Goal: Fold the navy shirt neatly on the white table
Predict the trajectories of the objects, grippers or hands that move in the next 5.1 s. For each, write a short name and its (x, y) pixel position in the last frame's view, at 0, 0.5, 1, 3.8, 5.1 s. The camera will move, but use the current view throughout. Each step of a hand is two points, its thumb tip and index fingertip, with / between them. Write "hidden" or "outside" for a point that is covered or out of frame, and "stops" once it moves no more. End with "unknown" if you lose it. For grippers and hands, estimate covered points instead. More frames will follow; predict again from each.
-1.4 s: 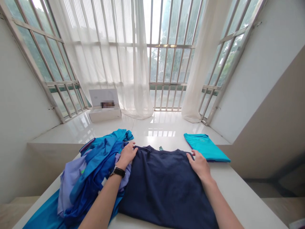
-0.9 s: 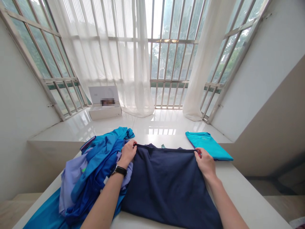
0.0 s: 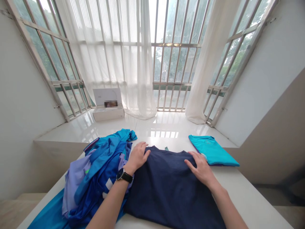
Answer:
navy shirt: (169, 188) (168, 183) (169, 179) hidden (195, 199)
left hand: (148, 151)/(148, 145) (154, 160)/(150, 148) (161, 167)/(158, 154) unknown
right hand: (187, 160)/(188, 153) (182, 165)/(185, 154) (178, 170)/(181, 157) unknown

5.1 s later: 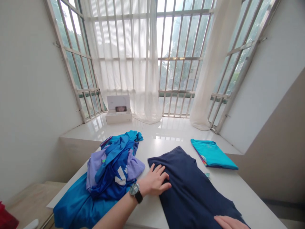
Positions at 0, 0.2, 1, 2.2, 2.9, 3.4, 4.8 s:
navy shirt: (191, 190) (180, 186) (171, 183) (172, 177) (172, 180) (173, 180) (170, 174)
left hand: (170, 186)/(168, 179) (167, 171)/(162, 168) (172, 228)/(169, 205) (151, 178)/(151, 183) (147, 181)/(145, 189) (148, 178)/(147, 185) (148, 158)/(145, 163)

